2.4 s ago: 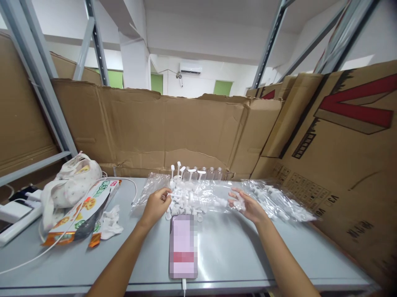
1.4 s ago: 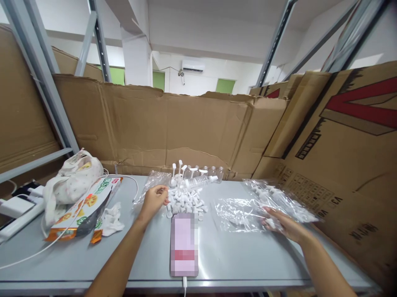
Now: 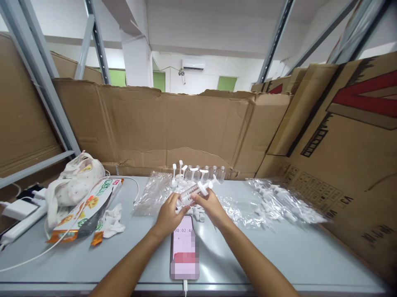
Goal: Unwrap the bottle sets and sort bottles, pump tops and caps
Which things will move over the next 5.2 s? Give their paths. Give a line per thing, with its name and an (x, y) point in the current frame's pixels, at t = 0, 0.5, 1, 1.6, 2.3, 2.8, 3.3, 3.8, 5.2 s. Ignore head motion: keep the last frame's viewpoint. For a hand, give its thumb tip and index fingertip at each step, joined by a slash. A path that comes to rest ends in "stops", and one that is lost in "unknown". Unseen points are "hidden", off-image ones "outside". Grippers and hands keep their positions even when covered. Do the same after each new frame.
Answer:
clear bottle with white pump top: (190, 195) (195, 197) (197, 194) (199, 194) (213, 188) (191, 219) (189, 206) (193, 205) (209, 175)
left hand: (188, 207)/(185, 199) (186, 204)/(183, 219) (180, 196)/(182, 209) (183, 195)/(182, 211) (183, 201)/(183, 197) (189, 203)/(196, 197) (192, 204)/(194, 195) (186, 188)/(187, 189) (218, 175)/(219, 175)
right hand: (192, 194)/(194, 188) (197, 201)/(195, 194) (201, 195)/(201, 191) (204, 194)/(203, 191) (214, 190)/(215, 182) (192, 211)/(182, 213) (187, 214)/(183, 197) (194, 216)/(190, 206) (231, 192)/(231, 182)

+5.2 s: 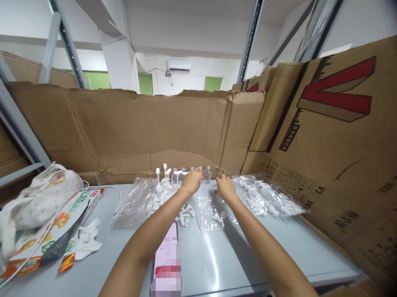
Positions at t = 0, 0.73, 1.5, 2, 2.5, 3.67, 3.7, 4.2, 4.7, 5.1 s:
clear plastic bag: (212, 212) (212, 212) (212, 212) (212, 212) (213, 227) (148, 207) (146, 205) (127, 196) (126, 193) (116, 188)
left hand: (202, 177)/(203, 176) (199, 177)/(203, 175) (198, 177)/(202, 175) (191, 197)/(191, 198) (207, 212)/(206, 200) (159, 195)/(155, 192) (158, 195)/(154, 193) (159, 195)/(162, 193) (161, 197)/(165, 194) (158, 196)/(161, 192)
right hand: (216, 192)/(216, 183) (207, 189)/(215, 172) (197, 191)/(203, 176) (213, 194)/(213, 189) (239, 207)/(241, 207) (214, 189)/(211, 182) (215, 186)/(212, 180) (207, 171)/(206, 165) (198, 168)/(199, 160) (213, 161)/(213, 154)

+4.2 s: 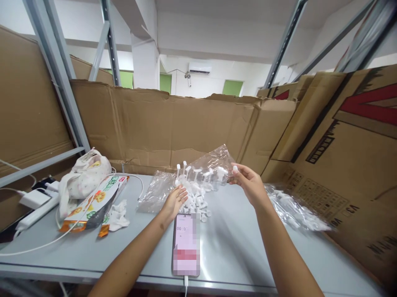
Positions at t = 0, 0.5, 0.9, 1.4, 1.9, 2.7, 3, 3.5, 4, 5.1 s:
clear plastic bag: (208, 171) (205, 170) (212, 162) (204, 201) (187, 235) (190, 236) (191, 236) (195, 201) (198, 184) (204, 169)
left hand: (181, 188)/(183, 186) (182, 190)/(185, 188) (181, 188)/(183, 185) (170, 181)/(180, 182) (183, 192)/(183, 193) (183, 195)/(181, 195) (181, 190)/(179, 192) (183, 192)/(182, 185) (184, 192)/(184, 192) (187, 197)/(182, 182)
right hand: (234, 170)/(231, 165) (226, 167)/(225, 159) (242, 162)/(241, 155) (224, 182)/(221, 179) (205, 195)/(204, 198) (207, 194)/(209, 199) (206, 199)/(205, 202) (212, 192)/(210, 196) (208, 198)/(207, 203) (210, 195)/(206, 195)

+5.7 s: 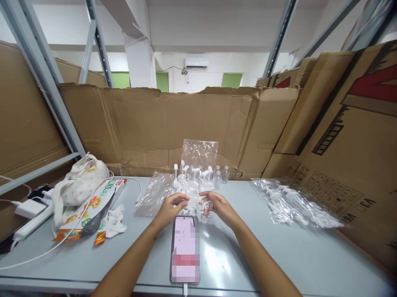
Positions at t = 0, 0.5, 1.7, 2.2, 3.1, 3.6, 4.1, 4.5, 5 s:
clear plastic bag: (198, 168) (195, 173) (158, 183) (156, 192) (159, 192) (152, 191) (148, 194) stops
clear plastic bag: (279, 200) (279, 200) (279, 200) (279, 200) (272, 200) (247, 199) (202, 198) (185, 193) (180, 189)
clear bottle with white pump top: hidden hidden hidden hidden hidden hidden (212, 197) (198, 194) (193, 186)
left hand: (187, 203)/(189, 199) (184, 197)/(175, 182) (145, 199)/(138, 190) (142, 200)/(141, 192) (155, 190)/(151, 183) (171, 193)/(171, 182) (183, 192)/(183, 176) (168, 183)/(177, 177) (166, 185)/(170, 175)
right hand: (210, 194)/(201, 195) (200, 201)/(196, 199) (215, 191)/(210, 190) (231, 183)/(228, 183) (263, 202)/(275, 200) unknown

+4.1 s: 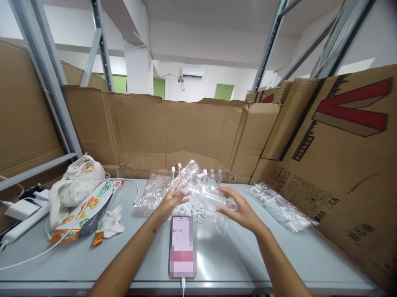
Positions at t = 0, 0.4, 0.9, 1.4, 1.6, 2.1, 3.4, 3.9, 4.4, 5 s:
clear plastic bag: (202, 194) (187, 190) (182, 187) (191, 191) (195, 193) (197, 194) (200, 193) (199, 197) (198, 197) (215, 172)
clear bottle with white pump top: (209, 196) (196, 193) (191, 186) (202, 189) (206, 192) (209, 192) (206, 193) (203, 197) (192, 194) (158, 186)
left hand: (183, 191)/(182, 177) (168, 183)/(176, 178) (167, 184)/(170, 176) (180, 202)/(182, 189) (183, 208)/(189, 197) (181, 207)/(187, 206) (175, 197)/(177, 192) (182, 212)/(188, 201) (178, 200)/(180, 188) (148, 197)/(149, 186)
right hand: (219, 208)/(217, 190) (201, 200)/(202, 182) (206, 182)/(200, 178) (215, 186)/(209, 184) (217, 186)/(211, 186) (220, 186)/(215, 185) (219, 187)/(214, 185) (215, 191)/(210, 189) (215, 189)/(210, 188) (236, 182)/(233, 182)

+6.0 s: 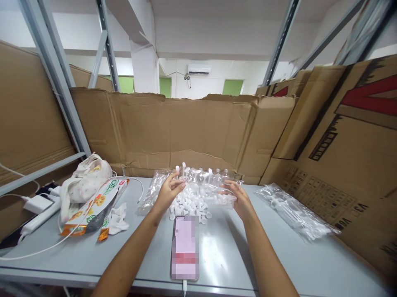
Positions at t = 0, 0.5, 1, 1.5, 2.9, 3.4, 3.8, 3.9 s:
clear plastic bag: (208, 186) (208, 178) (210, 173) (210, 173) (206, 179) (188, 176) (189, 182) (189, 180)
left hand: (185, 184)/(181, 174) (174, 183)/(180, 178) (172, 185)/(177, 180) (178, 188)/(188, 187) (189, 198)/(188, 196) (190, 197)/(185, 193) (181, 190)/(182, 188) (179, 189)/(179, 185)
right hand: (231, 185)/(226, 182) (248, 184)/(227, 177) (214, 196)/(207, 184) (203, 197)/(204, 183) (214, 192)/(208, 180) (200, 198)/(199, 196) (202, 195)/(199, 194) (204, 194)/(201, 192)

